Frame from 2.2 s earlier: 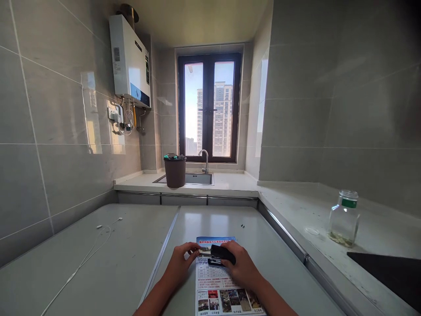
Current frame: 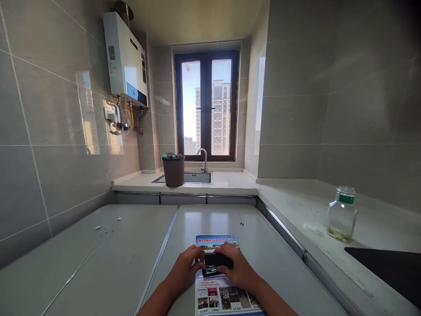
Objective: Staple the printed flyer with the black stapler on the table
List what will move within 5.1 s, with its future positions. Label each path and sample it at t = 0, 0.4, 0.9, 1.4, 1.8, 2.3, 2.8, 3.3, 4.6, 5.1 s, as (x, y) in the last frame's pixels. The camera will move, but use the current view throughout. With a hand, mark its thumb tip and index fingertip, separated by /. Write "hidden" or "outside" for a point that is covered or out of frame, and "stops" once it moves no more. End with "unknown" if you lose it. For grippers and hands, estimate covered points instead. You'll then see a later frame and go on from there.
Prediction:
black stapler: (216, 262) (220, 252) (245, 234) (245, 236) (242, 237) (239, 242) (237, 254) (234, 258) stops
printed flyer: (223, 280) (223, 280) (223, 280) (219, 278) (218, 278) (214, 276) (209, 268) (209, 272) (208, 274) (208, 275)
left hand: (198, 266)/(201, 265) (198, 254)/(199, 256) (199, 264)/(201, 248) (192, 268)/(200, 253) (196, 261)/(201, 248) (192, 251)/(195, 247) (192, 244)/(189, 235) (191, 247)/(190, 236) stops
right hand: (220, 271)/(214, 256) (221, 256)/(218, 244) (249, 237)/(247, 229) (250, 240)/(247, 230) (245, 241)/(242, 231) (243, 232)/(241, 237) (239, 237)/(238, 247) (236, 241)/(236, 251) (235, 242)/(235, 253) (232, 244)/(232, 250)

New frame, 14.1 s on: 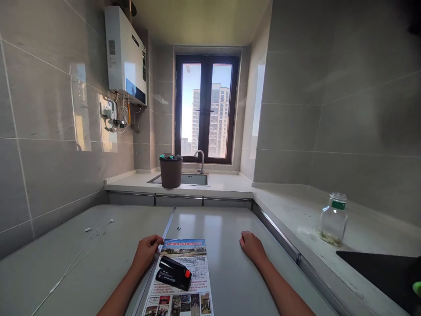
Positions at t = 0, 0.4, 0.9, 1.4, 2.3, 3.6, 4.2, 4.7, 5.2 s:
black stapler: (174, 274) (174, 274) (174, 274) (174, 274) (174, 273) (206, 252) stops
left hand: (164, 238)/(163, 246) (165, 236)/(159, 252) (166, 242)/(163, 247) (163, 237)/(156, 252) (162, 252)/(170, 250) (181, 272)/(188, 256) (181, 272)/(188, 252) (187, 274)/(194, 257) (185, 269)/(190, 257)
right hand: (243, 237)/(243, 242) (244, 237)/(243, 242) (244, 237)/(243, 243) (242, 237)/(242, 243) (177, 282)/(181, 273) (211, 258)/(207, 247) (213, 257)/(209, 246) (214, 253)/(217, 254) (212, 256)/(212, 247)

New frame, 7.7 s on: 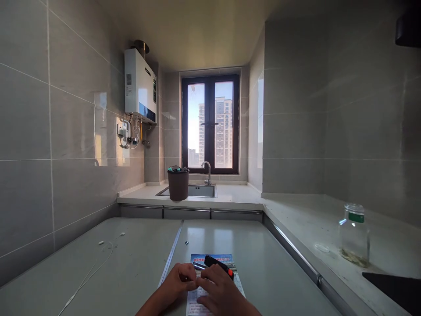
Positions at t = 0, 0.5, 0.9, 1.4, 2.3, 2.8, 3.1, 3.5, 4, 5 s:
black stapler: (217, 266) (212, 268) (219, 269) (219, 269) (219, 269) (219, 269) (219, 269) (219, 269) (215, 267) (213, 273)
left hand: (197, 284)/(195, 288) (194, 273)/(197, 271) (192, 267)/(193, 276) (192, 263)/(191, 274) (192, 278)/(192, 282) (184, 259)/(188, 261) (187, 251)/(192, 243) (189, 265)/(190, 271) (194, 263)/(195, 262) (199, 276)/(199, 274)
right hand: (198, 295)/(197, 282) (218, 262)/(212, 263) (253, 257)/(247, 259) (247, 256)/(242, 259) (244, 254)/(236, 249) (239, 261)/(231, 258) (242, 258)/(232, 256) (230, 249)/(224, 250) (218, 275)/(213, 256) (218, 283)/(212, 263)

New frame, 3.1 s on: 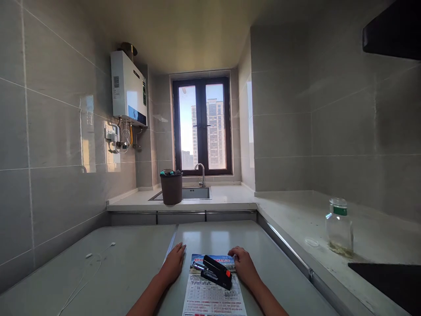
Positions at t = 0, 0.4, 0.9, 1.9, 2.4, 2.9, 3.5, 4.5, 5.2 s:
black stapler: (216, 272) (216, 272) (210, 271) (209, 278) (210, 277) (216, 272) (207, 286) (227, 255) (223, 259)
printed flyer: (214, 292) (214, 292) (214, 292) (214, 292) (214, 292) (214, 292) (214, 292) (213, 283) (214, 287)
left hand: (182, 256)/(187, 248) (184, 272)/(185, 278) (189, 269)/(191, 268) (195, 282)/(195, 279) (194, 281)/(196, 278) (192, 277)/(194, 278) (201, 292)/(197, 284) (191, 288)/(194, 270) (191, 291)/(195, 265)
right hand: (237, 259)/(228, 258) (225, 252)/(220, 253) (214, 279)/(209, 260) (214, 288)/(208, 267) (215, 287)/(209, 263) (216, 280)/(215, 259) (204, 299)/(204, 280) (233, 260)/(225, 247) (229, 265)/(222, 252)

